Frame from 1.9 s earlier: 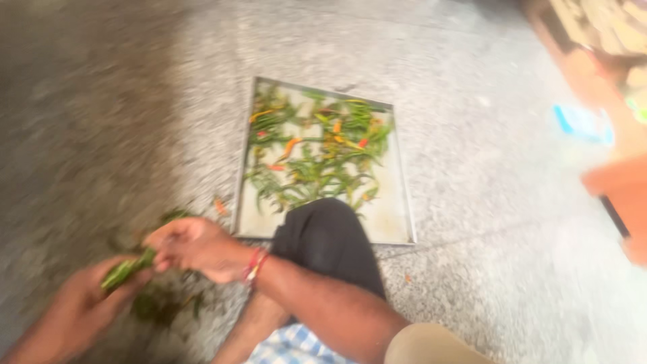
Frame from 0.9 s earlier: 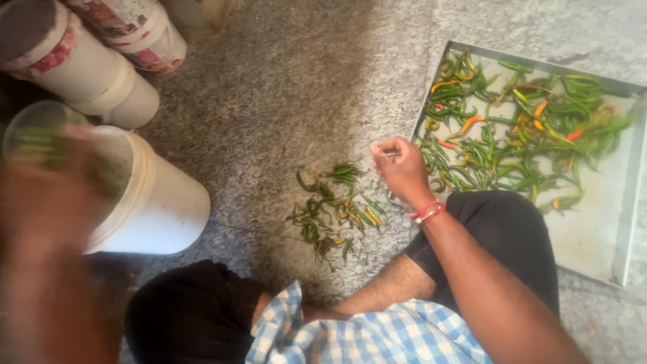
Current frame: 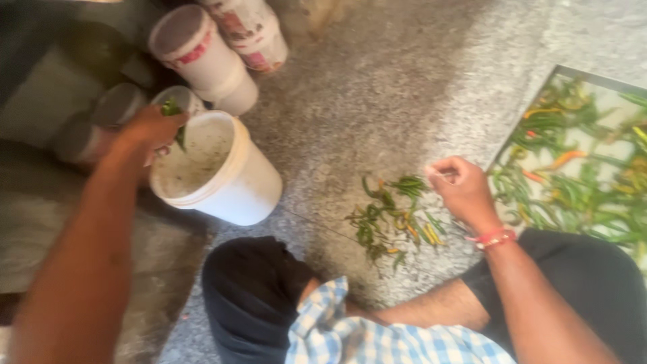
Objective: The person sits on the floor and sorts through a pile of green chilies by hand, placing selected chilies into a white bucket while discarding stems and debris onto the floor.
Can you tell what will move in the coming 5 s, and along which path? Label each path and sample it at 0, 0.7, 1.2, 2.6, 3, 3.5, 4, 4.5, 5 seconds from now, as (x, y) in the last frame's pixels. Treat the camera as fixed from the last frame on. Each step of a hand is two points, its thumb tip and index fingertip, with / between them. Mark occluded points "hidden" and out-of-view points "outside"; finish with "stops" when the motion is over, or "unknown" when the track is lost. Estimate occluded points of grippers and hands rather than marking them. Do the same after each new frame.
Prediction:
bunch of green chilies: hidden hidden hidden hidden hidden hidden hidden (369, 174) (390, 196)
left hand: (188, 115)/(181, 128) (344, 216)/(329, 178) (375, 215)/(373, 197) (381, 227)/(380, 223) (370, 216)/(375, 223) (376, 206)/(376, 205) (377, 186)/(373, 196) (381, 187)/(379, 187) (392, 202)/(388, 211)
right hand: (429, 173)/(433, 172) (426, 235)/(424, 208) (408, 207)/(407, 191) (376, 208)/(378, 209) (397, 205)/(390, 198) (406, 181)/(404, 173) (394, 170)/(397, 178) (414, 187)/(414, 186) (389, 193)/(394, 196)

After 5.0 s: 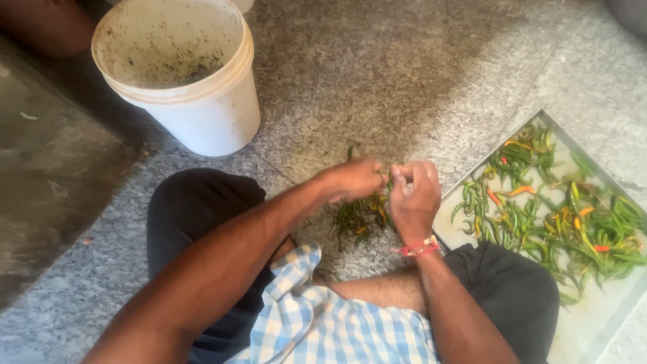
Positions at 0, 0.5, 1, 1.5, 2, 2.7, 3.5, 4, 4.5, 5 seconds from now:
bunch of green chilies: (385, 177) (370, 149) (364, 172) (365, 177) (378, 170) hidden hidden (368, 167) (373, 176) (374, 177)
left hand: (386, 183)/(377, 191) (372, 158)/(379, 158) (374, 148)/(368, 168) (375, 174)/(377, 174) (388, 182)/(373, 184) (392, 172)/(373, 185) (366, 169)/(351, 170) (378, 177)/(373, 175) (375, 187)/(368, 194) (380, 176)/(386, 170)
right hand: (395, 173)/(398, 178) (388, 181)/(392, 169) (399, 179)/(400, 172) (404, 171)/(406, 166) (397, 168)/(394, 165) (399, 187)/(399, 178) (394, 194)/(381, 188) (389, 175)/(389, 168) (399, 174)/(392, 171) (385, 192)/(384, 186)

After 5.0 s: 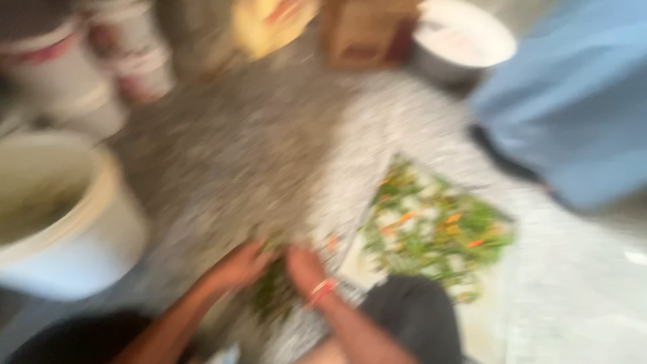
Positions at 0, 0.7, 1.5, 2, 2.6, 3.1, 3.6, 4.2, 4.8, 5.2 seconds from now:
bunch of green chilies: (276, 248) (278, 250) (250, 226) (268, 231) (273, 235) (230, 202) (243, 213) (265, 250) (248, 223) (254, 231)
left hand: (280, 245)/(286, 237) (275, 258)/(278, 256) (265, 227)/(263, 231) (273, 239)/(270, 239) (279, 246)/(276, 245) (233, 209)/(226, 211) (247, 220)/(243, 222) (268, 256)/(267, 258) (259, 230)/(244, 235) (264, 246)/(251, 240)
right hand: (296, 256)/(294, 250) (290, 255)/(294, 251) (269, 264)/(265, 260) (277, 243)/(275, 240) (284, 235)/(283, 232) (285, 260)/(281, 254) (265, 232)/(267, 229) (283, 238)/(279, 232) (284, 278)/(275, 269) (283, 273)/(279, 271)

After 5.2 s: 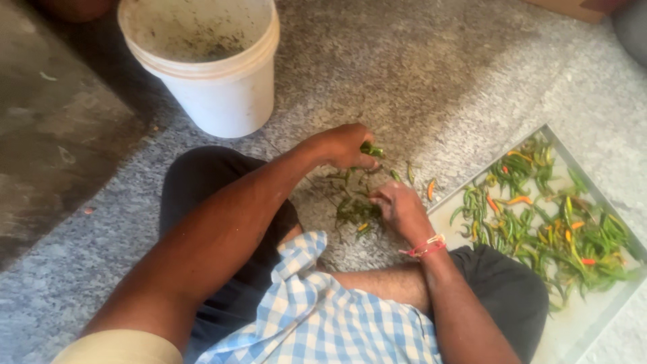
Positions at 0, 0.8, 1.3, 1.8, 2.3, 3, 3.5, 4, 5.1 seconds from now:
bunch of green chilies: (371, 150) (385, 180) (374, 154) (381, 175) (375, 137) (376, 153) (381, 106) hidden hidden
left hand: (376, 168)/(363, 157) (379, 193)/(379, 183) (374, 166)/(365, 158) (379, 187)/(375, 181) (380, 150)/(369, 144) (380, 169)/(374, 159) (384, 110)/(381, 99) (266, 33)/(253, 3) (395, 188)/(404, 168)
right hand: (378, 202)/(375, 198) (398, 176)/(396, 177) (362, 203)/(357, 195) (394, 184)/(396, 180) (404, 183)/(413, 169) (390, 187)/(391, 185) (403, 177)/(405, 181) (412, 192)/(418, 186) (406, 181)/(407, 184)

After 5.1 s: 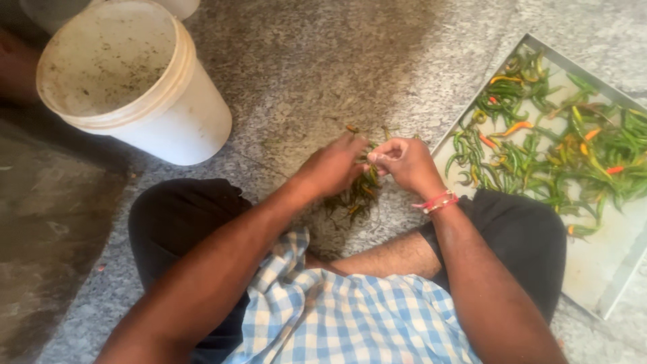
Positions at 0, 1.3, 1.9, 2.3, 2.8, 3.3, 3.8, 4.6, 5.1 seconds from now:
bunch of yellow-green chilies: hidden hidden hidden (356, 162) hidden hidden hidden (339, 159) (328, 148)
left hand: (361, 167)/(364, 144) (358, 140)/(351, 150) (357, 150)/(345, 160) (365, 172)/(356, 164) (354, 149)/(351, 166) (363, 176)/(352, 178) (344, 132)/(334, 143) (344, 131)/(359, 145) (372, 152)/(366, 167)
right hand: (372, 156)/(375, 158) (357, 157)/(362, 156) (365, 177)/(371, 173) (364, 157)/(365, 156) (372, 166)/(380, 161) (372, 162)/(373, 161) (378, 190)/(381, 188) (388, 155)/(391, 148) (373, 159)/(376, 156)

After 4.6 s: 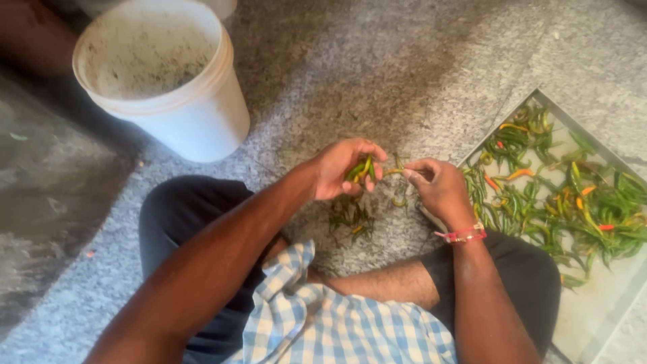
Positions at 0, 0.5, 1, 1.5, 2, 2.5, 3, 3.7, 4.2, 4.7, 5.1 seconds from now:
bunch of yellow-green chilies: (362, 170) (353, 158) (345, 145) (336, 132) (336, 135) (342, 142) (343, 146) (351, 151) (360, 163) (348, 156) (358, 160)
handful of green and red chilies: hidden hidden hidden (503, 147) (503, 147) (516, 141) (510, 158) (381, 174) (381, 180) stops
left hand: (371, 144)/(383, 159) (391, 169)/(382, 182) (367, 178)/(354, 182) (356, 140)/(346, 148) (358, 143)/(338, 147) (361, 151)/(343, 155) (359, 155)/(346, 150) (357, 165)/(348, 154) (367, 174)/(365, 153) (348, 115)/(370, 145) (358, 116)/(377, 150)
right hand: (405, 174)/(409, 168) (392, 175)/(395, 173) (389, 181)/(388, 180) (398, 192)/(402, 182) (504, 177)/(518, 164) (491, 153)/(517, 121) (507, 163)/(521, 156) (393, 160)/(401, 164) (387, 175)/(380, 173) (401, 169)/(398, 165) (406, 167)/(403, 163)

